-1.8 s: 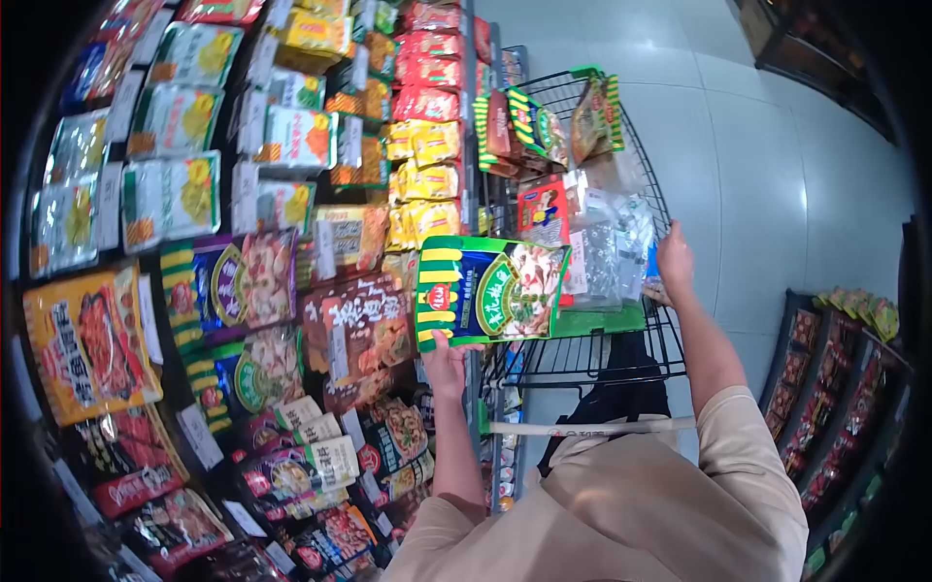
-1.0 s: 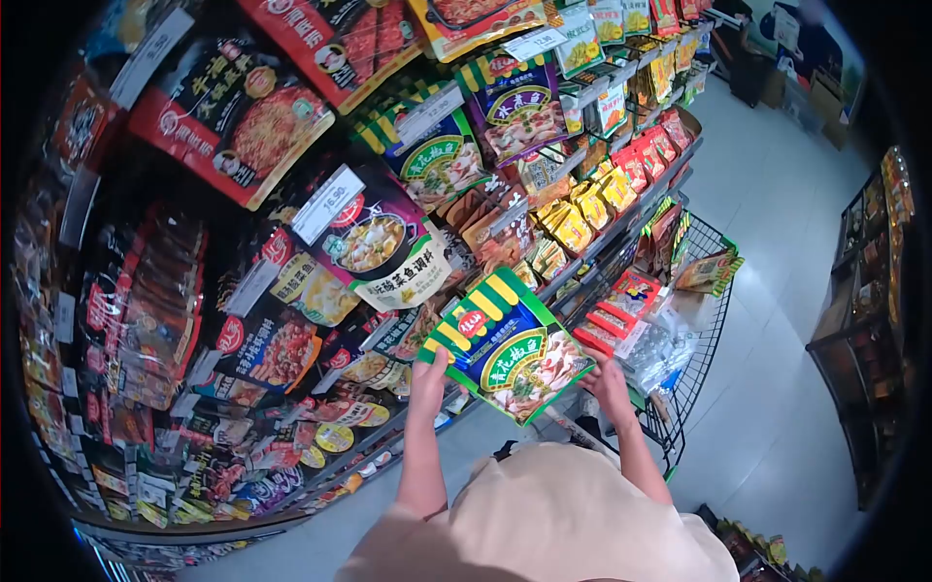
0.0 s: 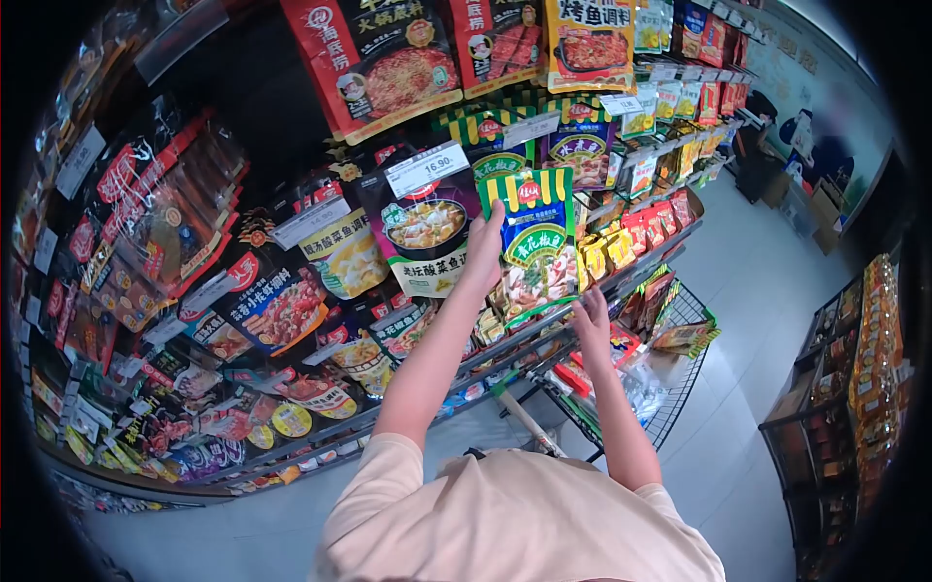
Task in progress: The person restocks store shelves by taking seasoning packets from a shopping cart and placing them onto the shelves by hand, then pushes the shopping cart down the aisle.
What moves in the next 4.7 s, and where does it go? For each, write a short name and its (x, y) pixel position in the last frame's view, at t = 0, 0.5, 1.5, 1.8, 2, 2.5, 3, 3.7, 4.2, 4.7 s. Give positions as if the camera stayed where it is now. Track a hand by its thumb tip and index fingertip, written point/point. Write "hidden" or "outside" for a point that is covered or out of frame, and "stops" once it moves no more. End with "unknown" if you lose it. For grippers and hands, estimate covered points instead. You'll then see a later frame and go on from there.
green fish seasoning packet: (532, 244) (518, 201) (522, 197) (521, 198) (521, 197) (518, 193) (510, 184) (511, 172) stops
left hand: (497, 201)/(511, 202) (482, 160)/(499, 159) (492, 160)/(505, 160) (489, 161)/(502, 159) (487, 154)/(501, 156) (499, 165)/(506, 168) (514, 254)/(490, 227) (417, 411)/(407, 397) (449, 401)/(445, 389) (533, 373)/(535, 360)
right hand: (578, 304)/(588, 288) (520, 196)/(525, 160) (517, 181)/(524, 141) unknown

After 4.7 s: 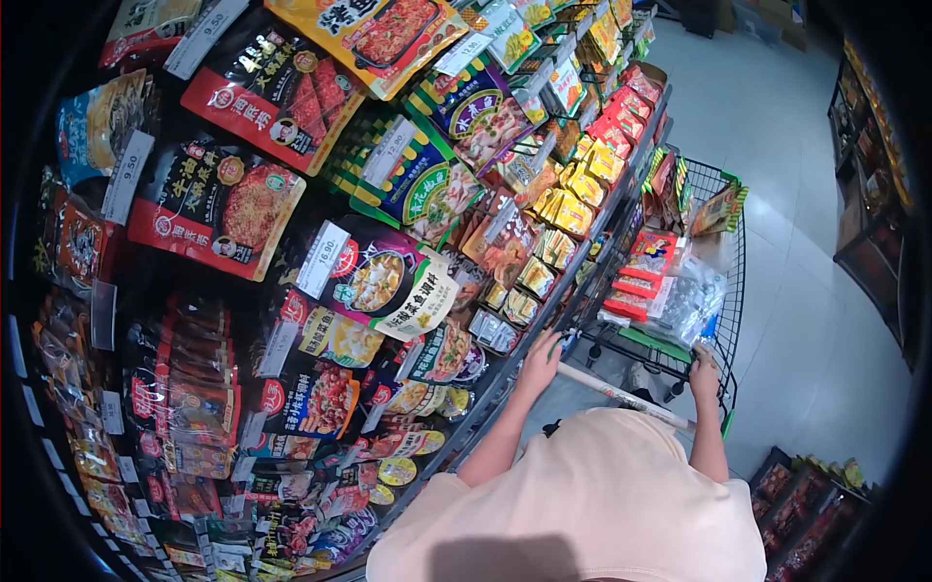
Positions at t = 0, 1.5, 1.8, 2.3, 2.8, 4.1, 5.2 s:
green fish seasoning packet: hidden (686, 186) (695, 195) (692, 258) (620, 296) (460, 207) (446, 194)
shopping cart with green trim: (667, 287) (675, 269) (677, 267) (679, 270) (668, 276) stops
left hand: (559, 346)/(557, 332) (572, 325)/(565, 323) (573, 321)/(566, 320) (571, 320)/(564, 322) (583, 340)/(584, 312) (476, 264)/(502, 244) (475, 246)/(507, 211)
right hand: (698, 362)/(698, 360) (678, 192)/(684, 199) (694, 197)/(696, 205) (690, 251)/(692, 265) (626, 285)/(625, 293) (431, 218)/(421, 182) (403, 206)/(390, 170)

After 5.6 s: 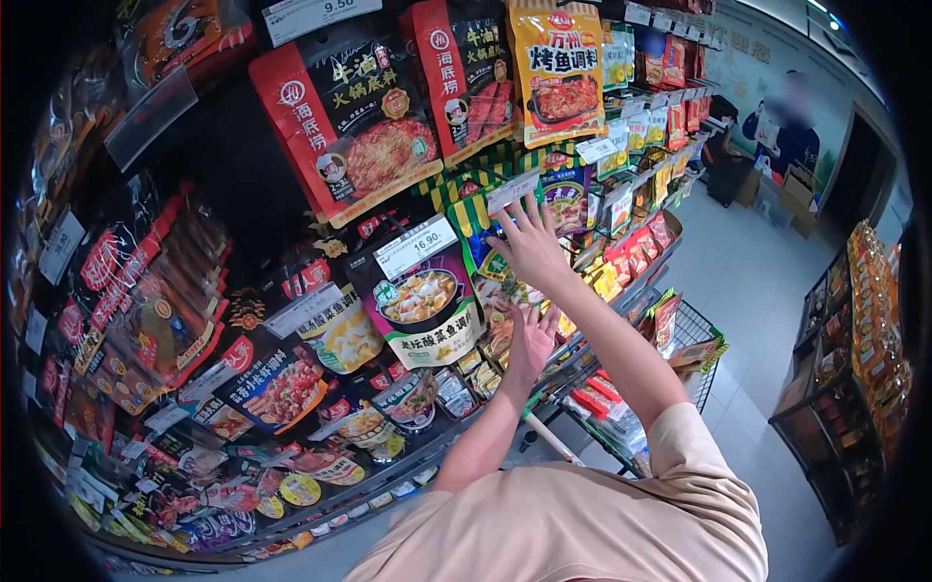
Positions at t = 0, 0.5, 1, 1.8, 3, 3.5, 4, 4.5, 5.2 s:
yellow and red rice powder packet: (698, 355) (698, 355) (698, 355) (698, 355) (698, 355) (698, 355) (698, 355) (700, 355) (669, 371)
shopping cart with green trim: (631, 397) (631, 397) (631, 397) (631, 397) (654, 396) (665, 394) (664, 386) (665, 380) (674, 384)
left hand: (512, 309)/(537, 300) (492, 314)/(522, 299) (498, 325)/(522, 309) (542, 360)/(551, 357) (541, 399)/(539, 398) stops
right hand: (491, 240)/(500, 208) (491, 240)/(498, 209) (483, 240)/(493, 207) (615, 359)/(634, 340) (618, 451)/(620, 453) (628, 443)/(627, 452) (691, 372)/(688, 381) (702, 361)/(698, 366) (681, 363)/(674, 374)

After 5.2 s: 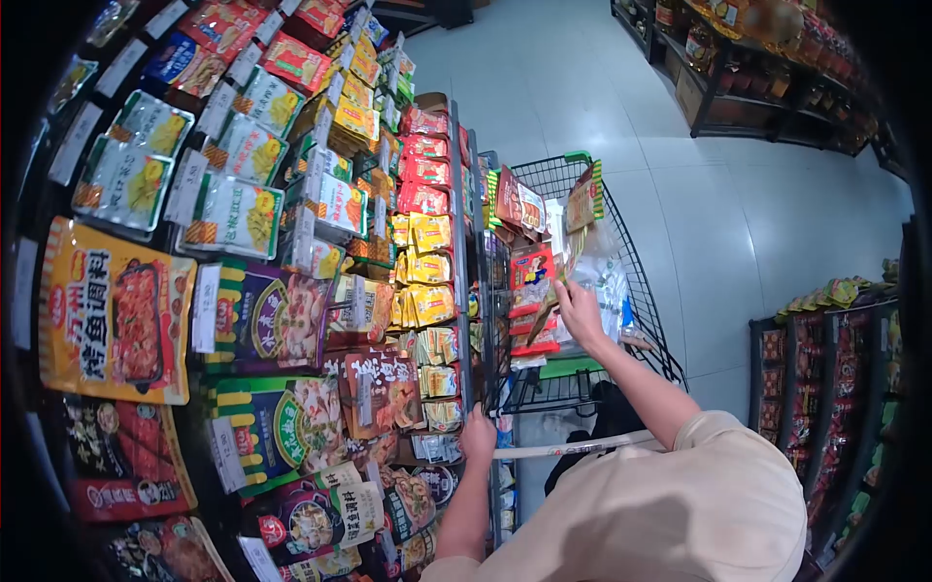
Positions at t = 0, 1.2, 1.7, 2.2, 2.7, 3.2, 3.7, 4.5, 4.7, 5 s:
yellow and red rice powder packet: (555, 295) (471, 408) (460, 408) (435, 440) (443, 474) (475, 444) (484, 433) (491, 401) (492, 393) (488, 387)
shopping cart with green trim: (574, 298) (542, 483) (542, 483) (542, 483) (542, 483) (542, 483) (542, 483) (571, 313) (579, 298) (574, 274)
left hand: (484, 420)/(478, 407) (462, 473)/(462, 445) (451, 478)/(469, 447) (441, 468)/(454, 440) (469, 478)/(495, 467) (481, 482)/(516, 456) (486, 484)/(493, 461) (502, 445)/(505, 429) (504, 434)/(506, 418) (501, 425)/(502, 408)
right hand: (557, 282)/(562, 294) (515, 413)/(517, 384) (500, 424)/(489, 422) (465, 509)/(460, 482) (461, 470)/(449, 428) (485, 429)/(484, 421) (498, 413)/(499, 411) (561, 388)/(560, 382) (567, 384)/(564, 375) (586, 361)/(581, 343)

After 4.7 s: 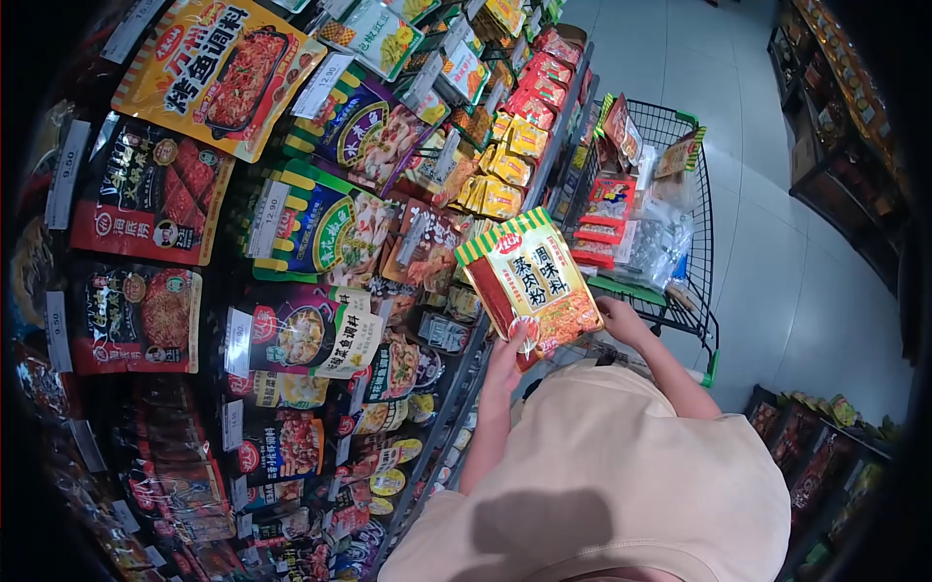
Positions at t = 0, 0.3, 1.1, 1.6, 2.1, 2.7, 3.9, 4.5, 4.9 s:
yellow and red rice powder packet: (527, 287) (527, 278) (474, 220) (463, 202) (463, 193) (466, 192) (460, 194) (465, 185) (473, 181)
shopping cart with green trim: (644, 233) (644, 219) (635, 216) (624, 202) (624, 202) (624, 202) (621, 205) (633, 207) (636, 207)
left hand: (523, 324)/(530, 313) (526, 314)/(531, 303) (480, 252)/(485, 249) (470, 235)/(477, 234) (475, 229)/(482, 229) (476, 227)/(482, 223) (465, 211)/(471, 209) (479, 213)/(480, 210) (490, 212)/(494, 215)
right hand: (595, 314)/(594, 306) (617, 306)/(620, 289) (617, 289)/(625, 279) (543, 227)/(543, 204) (490, 223)/(480, 193) (507, 236)/(501, 203) (565, 276)/(570, 259) (589, 282)/(594, 264) (591, 283)/(597, 264)

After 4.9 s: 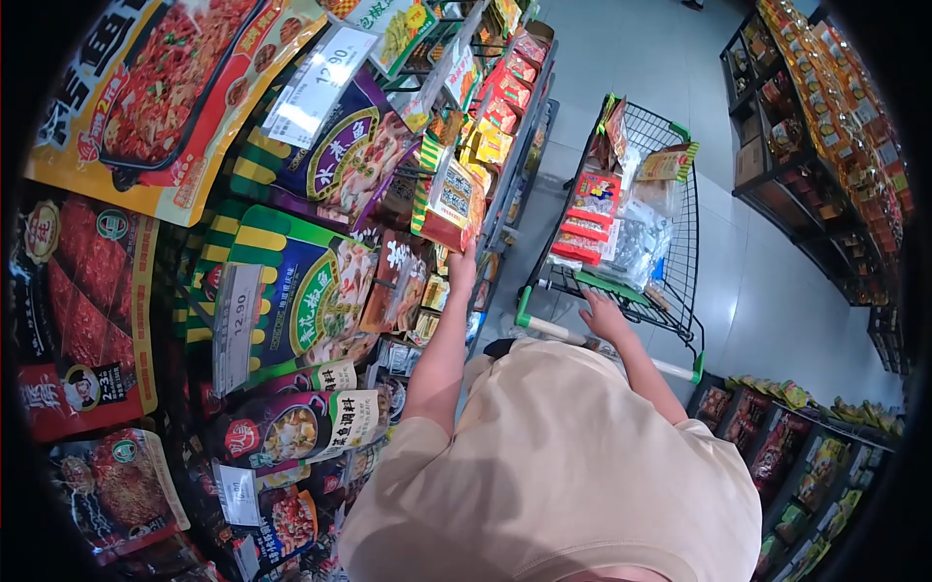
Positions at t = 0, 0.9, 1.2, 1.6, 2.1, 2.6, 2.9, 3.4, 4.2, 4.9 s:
yellow and red rice powder packet: (449, 199) (432, 197) (422, 194) stops
yellow and red rice powder packet: (666, 164) (666, 164) (666, 164) (666, 164) (666, 164) (666, 164) (666, 164) (666, 164) (666, 160) (669, 232)
shopping cart with green trim: (623, 230) (631, 229) (633, 231) (634, 232) (636, 233) (646, 222) (648, 219) (645, 216) (644, 208) (656, 225)
left hand: (469, 237)/(470, 237) (428, 217)/(431, 219) (419, 215)/(423, 216) (436, 234)/(430, 241) (542, 263)/(528, 251) (545, 268)/(539, 260) (544, 267)/(540, 259) (543, 268)/(538, 263) (544, 266)/(539, 259) (567, 269)/(564, 249)
right hand: (581, 312)/(584, 290) (581, 314)/(585, 292) (583, 315)/(586, 294) (588, 317)/(592, 297) (617, 310)/(624, 308) (613, 306)/(620, 299) (632, 271)/(632, 274) (673, 195)/(669, 204) (672, 165)/(671, 172) (691, 241)/(681, 247)

